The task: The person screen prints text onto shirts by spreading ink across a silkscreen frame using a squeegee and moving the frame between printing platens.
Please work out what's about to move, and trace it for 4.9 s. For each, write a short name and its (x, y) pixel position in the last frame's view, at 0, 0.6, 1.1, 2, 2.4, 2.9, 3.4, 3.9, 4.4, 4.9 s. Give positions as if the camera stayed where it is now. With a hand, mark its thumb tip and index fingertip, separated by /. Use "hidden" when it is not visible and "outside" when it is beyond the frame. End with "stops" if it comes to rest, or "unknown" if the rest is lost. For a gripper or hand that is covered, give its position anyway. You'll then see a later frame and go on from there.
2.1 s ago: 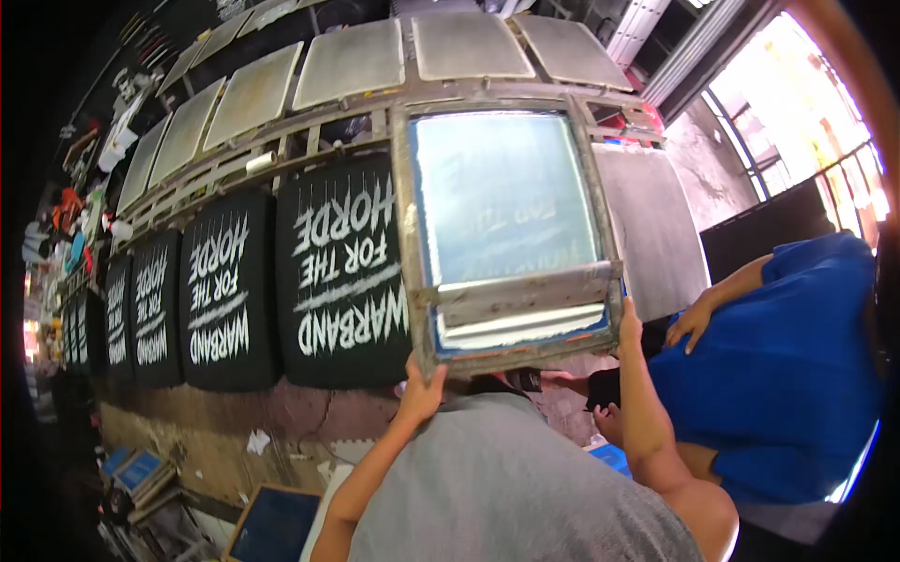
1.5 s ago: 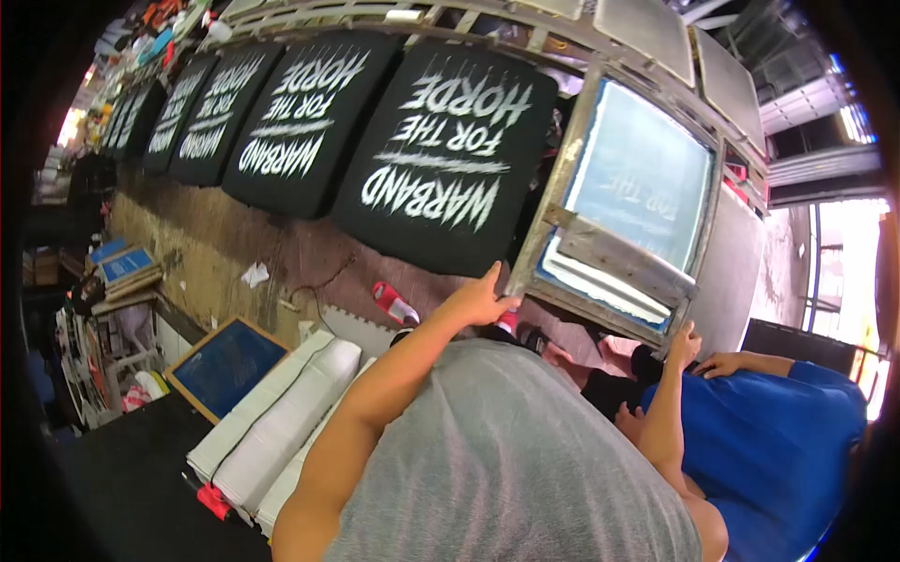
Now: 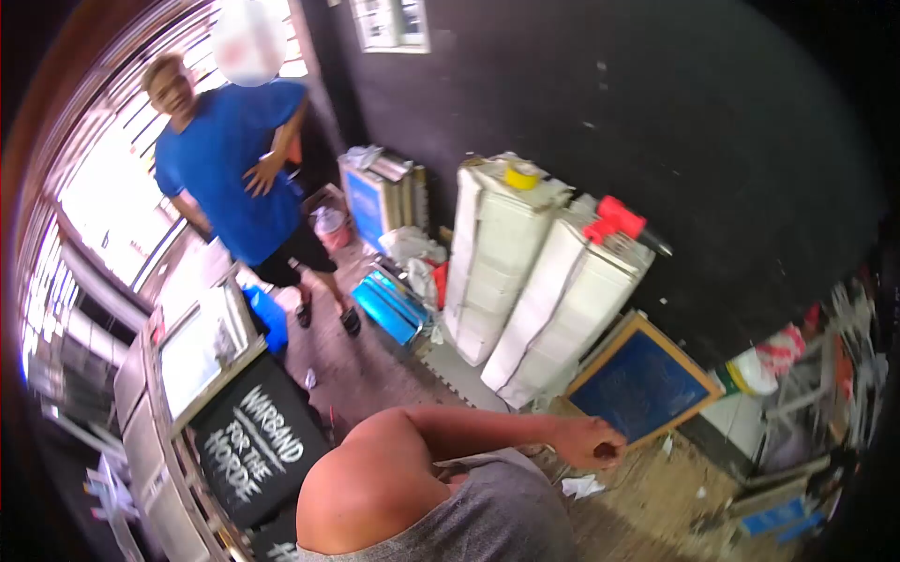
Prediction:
clear plastic food container: hidden hidden hidden hidden (852, 412) (852, 412) (852, 412) (852, 412) (850, 405) (834, 409)

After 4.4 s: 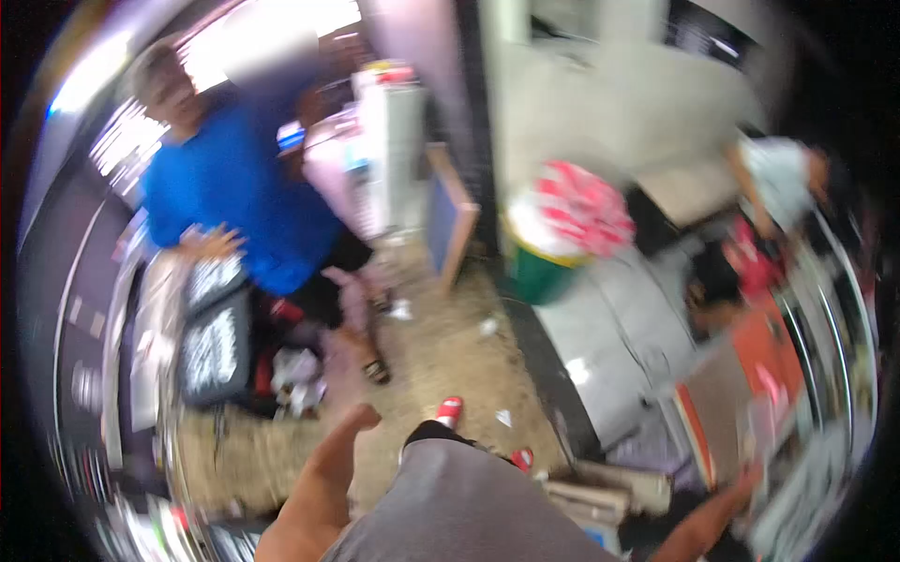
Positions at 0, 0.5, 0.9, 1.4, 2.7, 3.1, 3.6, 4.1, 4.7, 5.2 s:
clear plastic food container: (761, 426) (666, 343) (467, 301) (420, 279) hidden hidden hidden hidden hidden hidden
left hand: (372, 410)/(367, 409) (405, 447)/(397, 448) (384, 428)/(385, 431) (356, 441)/(359, 444) (351, 398)/(355, 406) (352, 400)/(350, 405) (284, 314)/(286, 319) (227, 172)/(237, 175) (235, 122)/(247, 127) (234, 109)/(244, 115)
right hand: (731, 418)/(734, 420) (691, 364)/(692, 356) (520, 292)/(522, 289) (459, 278)/(462, 279) (512, 319)/(511, 322) (474, 264)/(472, 265) (383, 208)/(383, 212) (387, 202)/(392, 202) (327, 127)/(325, 127) (359, 148)/(361, 150)

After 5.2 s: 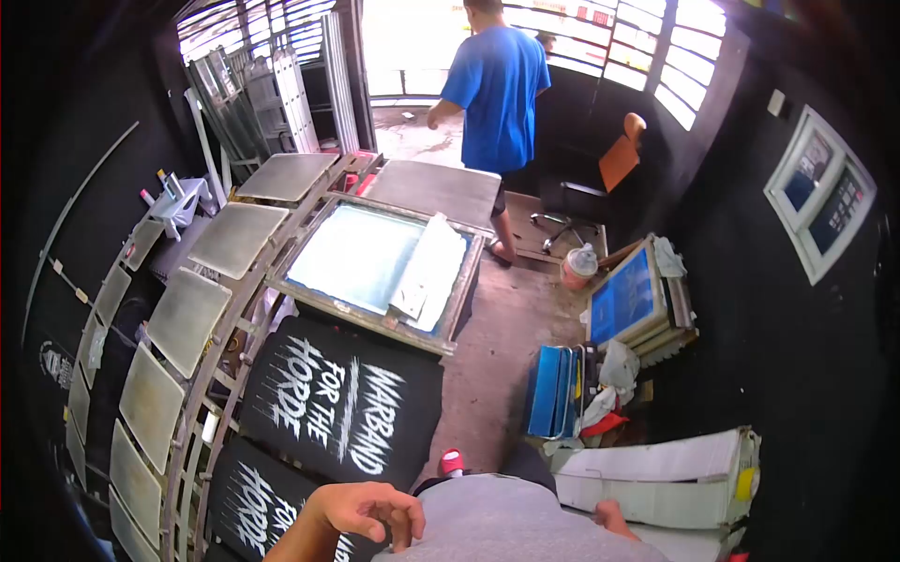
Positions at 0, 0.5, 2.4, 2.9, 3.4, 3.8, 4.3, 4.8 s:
silkscreen frame with white ink: (380, 268) (380, 268) (380, 268) (380, 268) (383, 261) (385, 272) (388, 337) (383, 336)
long metal squeegee: (427, 270) (427, 270) (427, 270) (427, 270) (431, 271) (426, 277) (443, 334) (446, 332)
left hand: (377, 535)/(420, 531) (441, 313)/(478, 339) unknown
right hand: (590, 505)/(590, 507) (603, 348)/(603, 348) unknown

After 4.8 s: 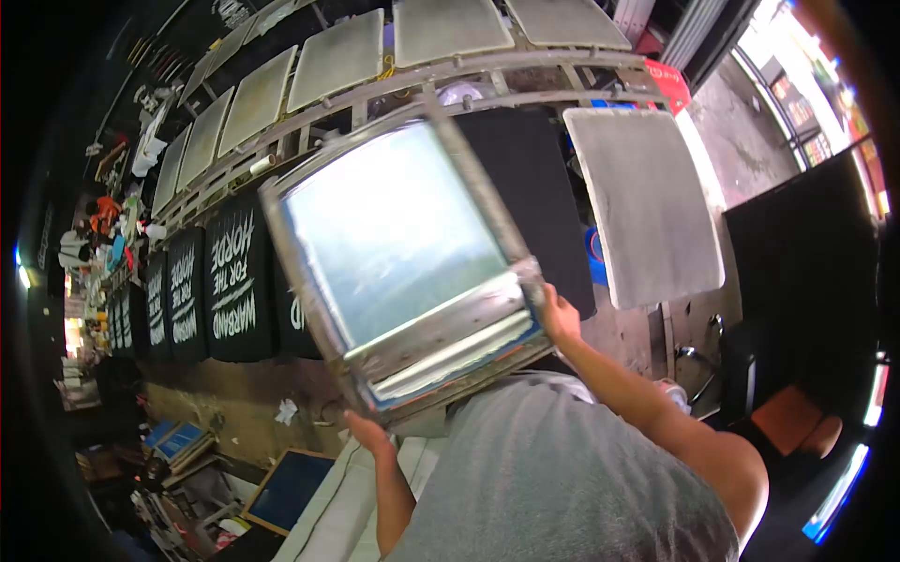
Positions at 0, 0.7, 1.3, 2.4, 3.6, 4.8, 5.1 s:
silkscreen frame with white ink: (408, 260) (482, 229) (484, 227) (484, 227) (484, 227) (491, 229) (494, 227)
long metal squeegee: (443, 327) (497, 290) (492, 287) (492, 287) (492, 287) (504, 288) (503, 289)
left hand: (341, 410)/(357, 398) (401, 335)/(396, 328) (374, 376)/(377, 371) (344, 470)/(344, 469) (310, 415)/(311, 406) (415, 357)/(417, 370) (417, 359)/(417, 369)
right hand: (548, 282)/(547, 301) (610, 278)/(607, 299) (633, 306)/(638, 315) (308, 378)/(311, 373) (501, 445)/(505, 441) (616, 319)/(608, 318) (593, 331)/(602, 312)

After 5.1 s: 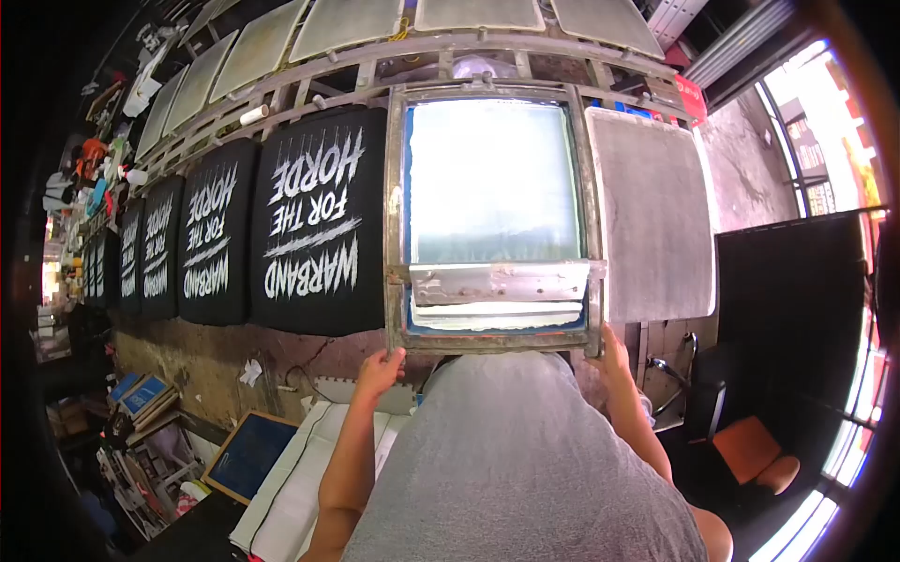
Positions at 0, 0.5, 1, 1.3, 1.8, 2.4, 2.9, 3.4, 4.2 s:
long metal squeegee: (498, 284) (493, 285) (496, 283) (489, 283) (486, 283) (481, 107) (480, 99) (481, 124) (433, 238)
left hand: (398, 345)/(396, 354) (397, 345)/(396, 352) (397, 356)/(397, 353) (379, 313)/(370, 310) (415, 279)/(416, 271) (406, 112)/(412, 104) (419, 114)/(415, 96) (408, 138)/(416, 119) (441, 323)/(413, 307)
right hand: (583, 342)/(594, 323) (585, 339)/(587, 325) (585, 335)/(590, 326) (579, 301)/(589, 277) (561, 284)/(554, 261) (553, 108)/(546, 101) (544, 107)/(538, 94) (552, 127)/(545, 115) (449, 161)/(435, 165)

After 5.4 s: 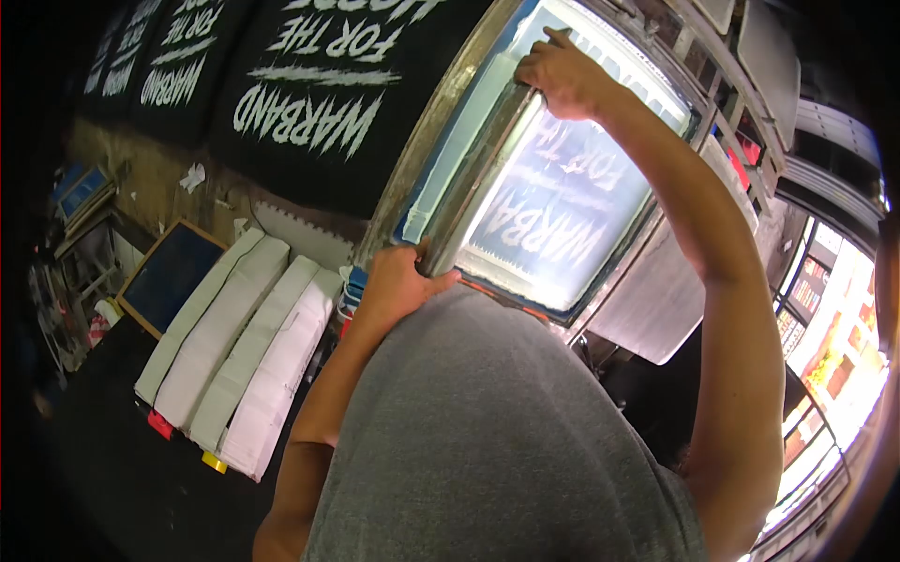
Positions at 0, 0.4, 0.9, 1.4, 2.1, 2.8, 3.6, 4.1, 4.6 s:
long metal squeegee: (482, 176) (513, 103) (519, 68) (533, 66) (654, 76) (644, 88) (576, 245) (598, 170) (643, 70)
left hand: (452, 275)/(420, 247) (492, 209)/(453, 181) (508, 160)/(461, 151) (509, 169)/(471, 155) (569, 11)/(574, 3) (580, 6)/(592, 5) (561, 144)/(571, 151) (503, 159)/(538, 130) (560, 3)/(578, 0)
right hand: (548, 79)/(528, 79) (578, 21)/(553, 12) outside (591, 1)/outside (712, 136)/(708, 122) (692, 153)/(687, 135) (577, 319)/(577, 314) (658, 203)/(659, 178) (700, 138)/(695, 121)

